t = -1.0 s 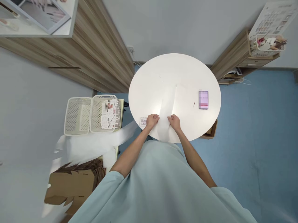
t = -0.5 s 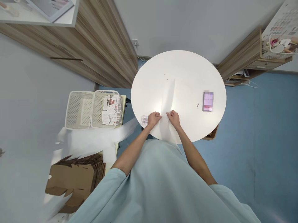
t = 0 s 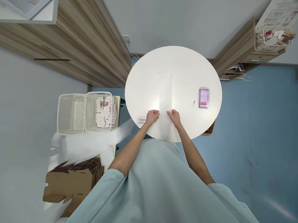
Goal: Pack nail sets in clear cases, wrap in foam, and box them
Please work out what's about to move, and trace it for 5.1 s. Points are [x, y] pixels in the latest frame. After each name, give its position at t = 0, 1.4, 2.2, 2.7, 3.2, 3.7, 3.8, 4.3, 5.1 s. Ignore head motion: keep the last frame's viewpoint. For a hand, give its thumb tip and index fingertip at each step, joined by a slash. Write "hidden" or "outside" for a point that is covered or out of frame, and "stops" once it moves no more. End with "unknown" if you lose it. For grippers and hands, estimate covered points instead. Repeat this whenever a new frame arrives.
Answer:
clear case of press-on nails: [142, 120] [142, 120] [142, 121] [142, 122] [164, 123] [163, 126] [163, 126] hidden hidden
left hand: [159, 115]/[159, 113] [150, 111]/[151, 109] [148, 113]/[149, 109] [142, 127]/[146, 119] [163, 128]/[166, 120] [160, 129]/[165, 120] [160, 130]/[165, 120] [160, 124]/[159, 124] [156, 124]/[156, 125]
right hand: [167, 111]/[170, 114] [174, 111]/[176, 112] [172, 109]/[173, 110] [178, 108]/[180, 109] [179, 118]/[183, 115] [177, 130]/[177, 131] [177, 130]/[177, 131] [160, 129]/[160, 131] [164, 127]/[166, 128]

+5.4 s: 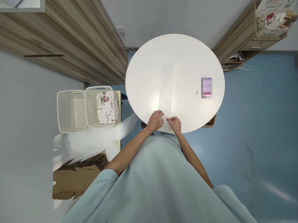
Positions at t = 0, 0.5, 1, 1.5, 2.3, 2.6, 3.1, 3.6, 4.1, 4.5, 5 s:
white foam wrap sheet: [166, 97] [167, 98] [165, 95] [165, 91] [166, 94] [165, 97] [165, 94] [166, 95] [164, 102] stops
left hand: [163, 119]/[164, 115] [161, 126]/[167, 118] [163, 120]/[165, 114] [161, 109]/[157, 106] [163, 112]/[164, 106] [165, 118]/[162, 110] [162, 107]/[159, 108] [163, 109]/[166, 103] [163, 116]/[162, 111] [161, 106]/[159, 109] [163, 108]/[167, 102]
right hand: [167, 118]/[170, 120] [170, 117]/[171, 119] [171, 119]/[168, 114] [169, 109]/[170, 108] [166, 116]/[165, 110] [166, 117]/[166, 112] [168, 106]/[170, 105] [165, 110]/[165, 103] [167, 116]/[167, 111] [168, 106]/[170, 106] [167, 111]/[165, 103]

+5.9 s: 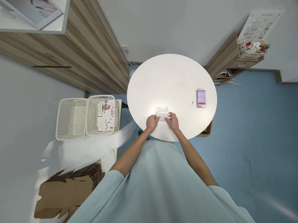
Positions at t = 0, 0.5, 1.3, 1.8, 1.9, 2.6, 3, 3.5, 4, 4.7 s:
white foam wrap sheet: [162, 114] [160, 120] [168, 118] [150, 120] [148, 120] stops
brown cardboard mailer box: [64, 194] [64, 194] [64, 194] [64, 194] [64, 194] [64, 194] [64, 194] [64, 194] [70, 197] [45, 221]
left hand: [159, 117]/[157, 121] [153, 120]/[152, 121] [167, 121]/[165, 116] [145, 123]/[146, 117] [144, 123]/[144, 117] [139, 127]/[137, 120] [99, 176]/[98, 170] [91, 201]/[91, 195] [85, 201]/[90, 194] outside
right hand: [166, 117]/[168, 113] [161, 127]/[162, 121] [174, 118]/[173, 116] [153, 121]/[154, 119] [152, 122]/[152, 119] [149, 130]/[147, 125] [125, 164]/[125, 159] [98, 197]/[98, 193] [92, 203]/[91, 199] [83, 210]/[87, 204]

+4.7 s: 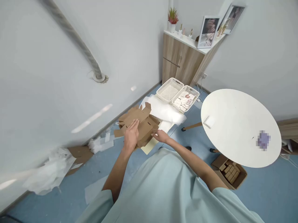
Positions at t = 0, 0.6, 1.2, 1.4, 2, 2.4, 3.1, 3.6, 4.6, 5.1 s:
brown cardboard mailer box: [134, 122] [211, 104] [232, 129] [229, 130] [229, 129] [230, 129] [232, 128] stops
left hand: [137, 127]/[141, 120] [206, 119]/[218, 117] [223, 136]/[228, 139] [219, 138]/[223, 139] [219, 136]/[219, 136] [221, 134]/[220, 134] [223, 129]/[221, 128] [220, 128]/[221, 127] [221, 135]/[225, 125] [221, 135]/[226, 125]
right hand: [154, 134]/[153, 134] [238, 118]/[233, 123] [249, 145]/[243, 147] [244, 147]/[240, 149] [236, 131]/[240, 128] [228, 141]/[236, 130] [228, 142]/[236, 130] [227, 142]/[235, 130] [244, 144]/[242, 145] [238, 139]/[236, 140]

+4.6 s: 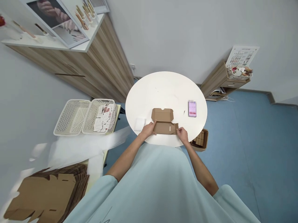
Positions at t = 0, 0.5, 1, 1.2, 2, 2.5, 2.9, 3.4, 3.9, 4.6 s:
white foam wrap sheet: [140, 125] [140, 125] [140, 125] [140, 125] [144, 124] [154, 123] [163, 127] [164, 127] [164, 126] [164, 122]
left hand: [156, 134]/[157, 120] [156, 134]/[157, 120] [157, 134]/[158, 120] [157, 133]/[154, 122] [142, 126]/[138, 124] [151, 124]/[151, 121] [159, 124]/[158, 122] [160, 129]/[161, 124] [158, 122]/[158, 121] [157, 113]/[153, 106]
right hand: [177, 129]/[178, 130] [171, 128]/[171, 129] [172, 128]/[172, 129] [172, 127]/[173, 130] [174, 128]/[175, 129] [166, 125]/[166, 116] [167, 126]/[167, 123] [167, 129]/[166, 125] [169, 122]/[169, 120] [173, 113]/[178, 106]

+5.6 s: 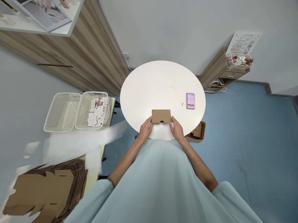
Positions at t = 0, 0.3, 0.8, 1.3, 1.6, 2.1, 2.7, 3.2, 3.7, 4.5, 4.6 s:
brown cardboard mailer box: [162, 116] [161, 119] [160, 120] [160, 119] [160, 119] [161, 123] [161, 123] [161, 125] [162, 133] [177, 152] [180, 153]
left hand: [152, 124]/[153, 116] [151, 127]/[154, 122] [151, 127]/[153, 124] [152, 126]/[151, 119] [152, 124]/[152, 120] [151, 123]/[151, 120] [152, 123]/[152, 120] [152, 125]/[151, 122] [155, 137]/[154, 135] [169, 157]/[166, 151] [172, 157]/[169, 152]
right hand: [171, 124]/[171, 116] [169, 128]/[168, 123] [170, 127]/[167, 123] [169, 126]/[168, 122] [169, 124]/[168, 121] [170, 123]/[170, 122] [171, 123]/[170, 120] [171, 125]/[170, 122] [170, 138]/[170, 134] [187, 163]/[187, 158] [191, 163]/[190, 158]

